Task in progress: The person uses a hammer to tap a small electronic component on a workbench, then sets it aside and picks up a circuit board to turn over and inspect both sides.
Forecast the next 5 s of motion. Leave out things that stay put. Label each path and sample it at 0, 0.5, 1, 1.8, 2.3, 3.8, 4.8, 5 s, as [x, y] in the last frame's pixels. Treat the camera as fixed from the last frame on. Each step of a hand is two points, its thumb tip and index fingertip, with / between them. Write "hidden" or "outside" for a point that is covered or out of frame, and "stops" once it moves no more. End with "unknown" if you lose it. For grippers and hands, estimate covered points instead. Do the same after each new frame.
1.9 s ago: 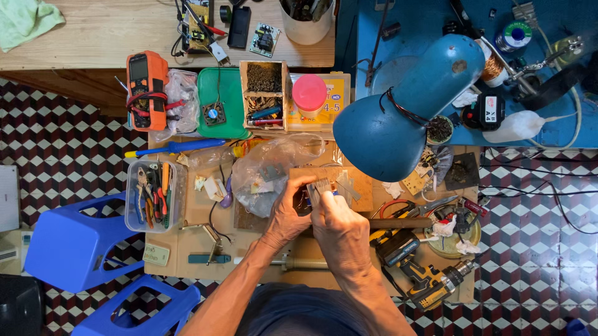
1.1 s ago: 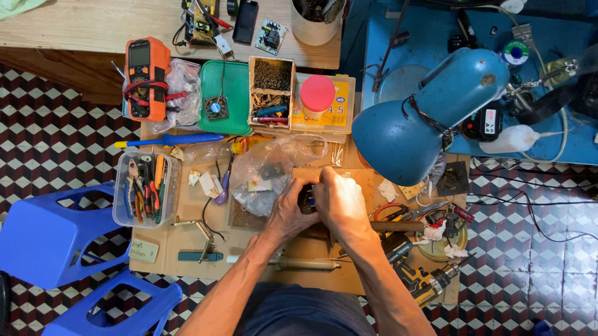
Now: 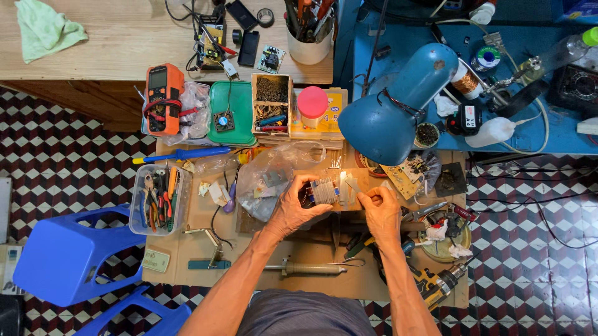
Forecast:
thin metal lamination strip: [352, 187] [353, 186] [357, 179] [330, 183] [327, 185] hidden hidden hidden
right hand: [359, 194]/[367, 195] [360, 196]/[367, 195] [365, 190]/[366, 187] [335, 191]/[338, 190] [331, 193]/[334, 191] [316, 181]/[330, 194] [364, 191]/[369, 191] [369, 194]/[372, 196]

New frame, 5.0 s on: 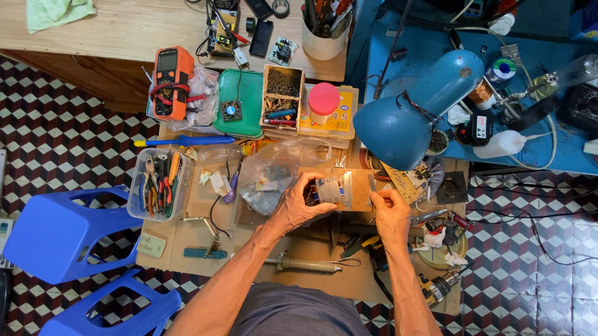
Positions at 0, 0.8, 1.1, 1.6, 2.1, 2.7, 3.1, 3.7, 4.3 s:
small transformer with laminated core: [324, 190] [321, 189] [317, 190] [312, 192] [321, 191] [326, 190] [327, 189] [324, 190] [321, 189]
thin metal lamination strip: [372, 184] [333, 181] [328, 182] hidden hidden hidden hidden hidden hidden
thin metal lamination strip: hidden hidden hidden hidden hidden hidden [374, 188] [346, 177] [335, 182]
right hand: [373, 195]/[376, 197] [337, 189]/[341, 191] [333, 188]/[337, 193] [325, 185]/[330, 185] [328, 177]/[338, 197] [354, 177]/[348, 207] [360, 193]/[380, 192] [351, 188]/[352, 182] [339, 192]/[341, 189]

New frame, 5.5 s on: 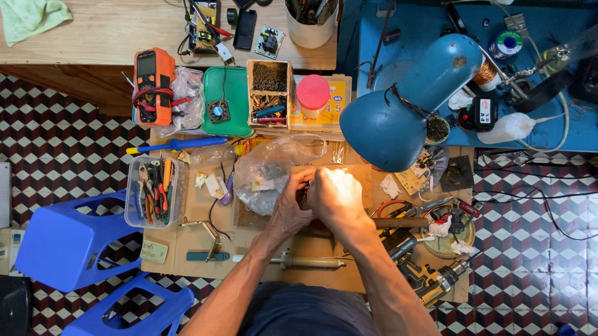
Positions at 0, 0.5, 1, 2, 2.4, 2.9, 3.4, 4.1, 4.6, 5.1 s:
small transformer with laminated core: [305, 195] [311, 196] [313, 197] [317, 193] [317, 194] [317, 193] [318, 189] [319, 186] [315, 192] [314, 192]
thin metal lamination strip: hidden hidden hidden [344, 180] [341, 181] [351, 180] [343, 183] [326, 193] [331, 181] [331, 181]
left hand: [328, 206]/[312, 173] [329, 209]/[314, 180] [326, 210]/[313, 177] [326, 210]/[312, 178] [327, 210]/[313, 177] [327, 211]/[313, 178] [319, 198]/[300, 167] [310, 194]/[320, 193] [328, 206]/[312, 176] [327, 206]/[312, 176]
right hand: [318, 184]/[323, 186] [312, 180]/[322, 194] [313, 180]/[335, 203] [348, 189]/[365, 187] [347, 189]/[355, 190] [353, 189]/[352, 183] [345, 201]/[347, 194] [343, 200]/[338, 201] [332, 190]/[338, 196] [331, 191]/[338, 198]

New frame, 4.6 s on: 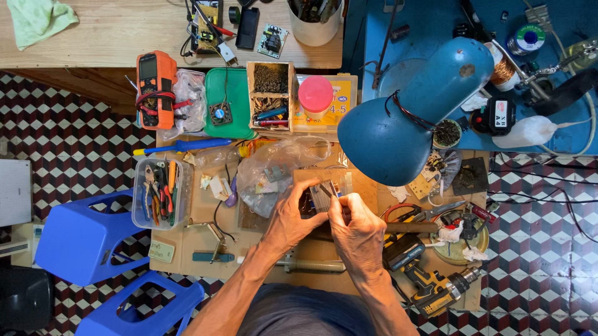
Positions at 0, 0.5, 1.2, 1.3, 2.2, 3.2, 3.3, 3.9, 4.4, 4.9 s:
thin metal lamination strip: [333, 190] [333, 190] [315, 181] [331, 172] [319, 184] [345, 195] [340, 194] [330, 197] hidden hidden
right hand: [333, 200]/[340, 207] [333, 201]/[340, 208] [319, 182]/[328, 189] [331, 180]/[332, 193] [321, 190]/[333, 201] [350, 206]/[350, 205] [344, 205]/[346, 207] [333, 205]/[338, 207] [320, 195]/[326, 195] [319, 191]/[329, 206]

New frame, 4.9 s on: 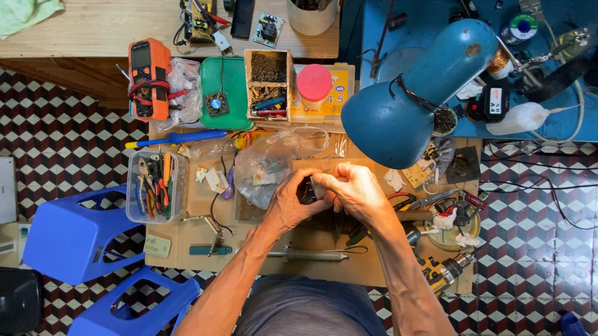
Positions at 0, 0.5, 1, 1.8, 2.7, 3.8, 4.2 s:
thin metal lamination strip: hidden hidden hidden [359, 171] [357, 169] [326, 179] hidden
right hand: [319, 177]/[329, 192] [316, 171]/[336, 202] [355, 185]/[369, 186] [362, 181]/[364, 182] [364, 179]/[364, 176] [333, 188]/[339, 190] [318, 174]/[321, 175]

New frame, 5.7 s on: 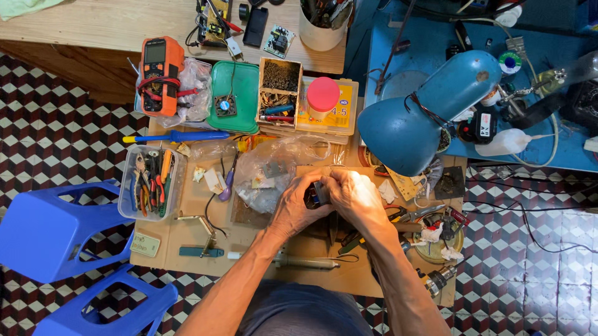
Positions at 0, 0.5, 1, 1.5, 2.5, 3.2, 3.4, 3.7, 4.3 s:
thin metal lamination strip: hidden hidden hidden [361, 194] [342, 179] [333, 185] [330, 183] hidden hidden
right hand: [324, 178]/[329, 184] [324, 181]/[339, 207] [369, 193]/[385, 192] [369, 192]/[377, 189] [349, 184]/[352, 185] [332, 194]/[339, 194] [330, 192]/[336, 193] [323, 177]/[329, 180] [323, 180]/[328, 181]

